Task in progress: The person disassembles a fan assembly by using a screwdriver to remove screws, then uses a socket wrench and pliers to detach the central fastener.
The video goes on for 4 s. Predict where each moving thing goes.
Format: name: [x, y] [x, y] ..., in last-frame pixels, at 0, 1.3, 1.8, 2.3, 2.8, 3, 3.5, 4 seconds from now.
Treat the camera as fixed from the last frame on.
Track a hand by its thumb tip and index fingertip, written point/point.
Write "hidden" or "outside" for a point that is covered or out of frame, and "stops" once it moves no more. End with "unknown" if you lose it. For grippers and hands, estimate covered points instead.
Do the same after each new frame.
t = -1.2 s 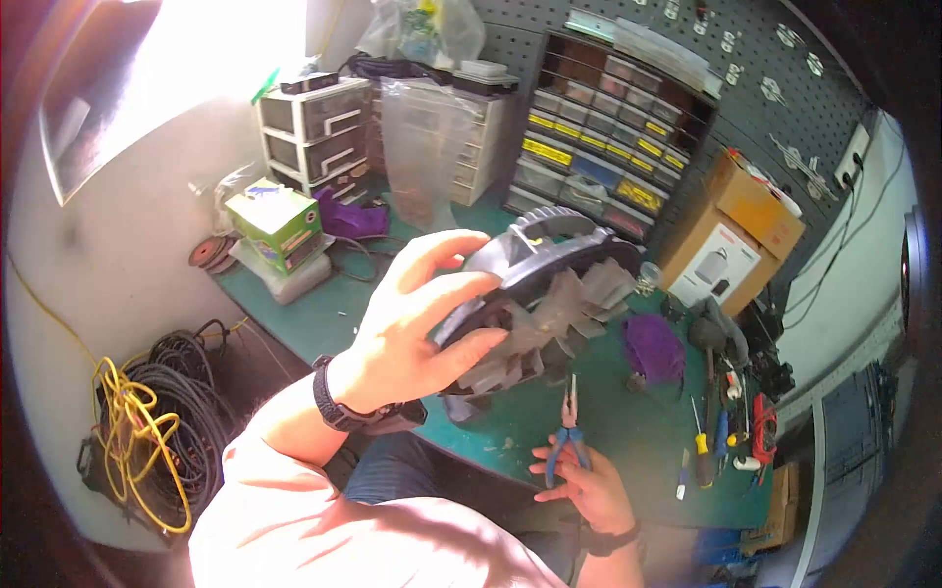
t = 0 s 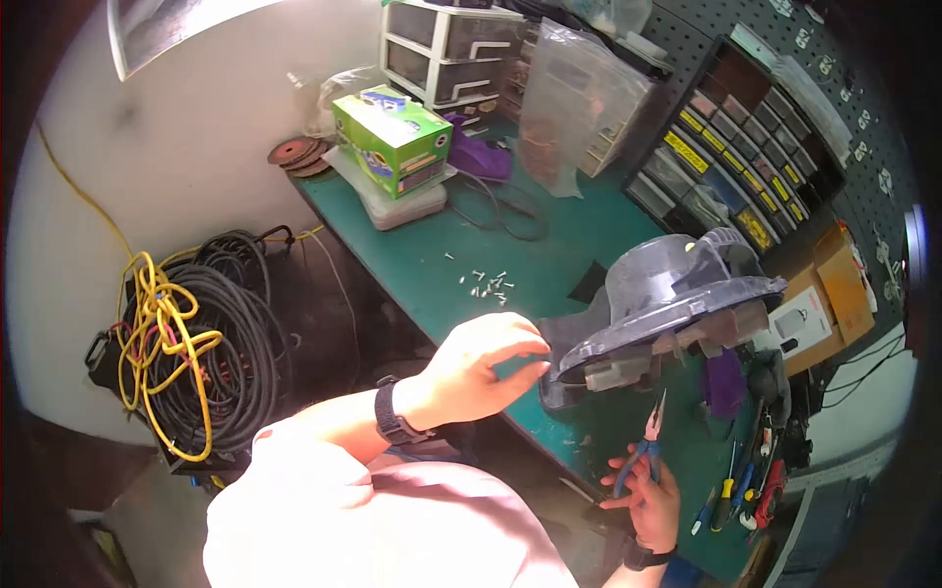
black fan assembly with grey blades: [662, 316] [709, 346] [696, 336] [700, 336] [705, 338] [701, 336] [698, 331] [698, 340]
blue-handled needle-nose pliers: [648, 445] [684, 423] [688, 407] [696, 407] [694, 410] [694, 410] [670, 409] [707, 474]
left hand: [540, 366]/[545, 351] [633, 381]/[678, 348] [615, 365]/[633, 352] [619, 363]/[640, 352] [630, 363]/[647, 353] [627, 361]/[644, 354] [627, 353]/[640, 343] [628, 362]/[645, 322]
right hand: [644, 471]/[632, 449] [679, 453]/[664, 448] [682, 441]/[669, 433] [693, 437]/[678, 435] [692, 429]/[670, 439] [690, 431]/[672, 443] [662, 441]/[660, 442] [696, 495]/[689, 487]

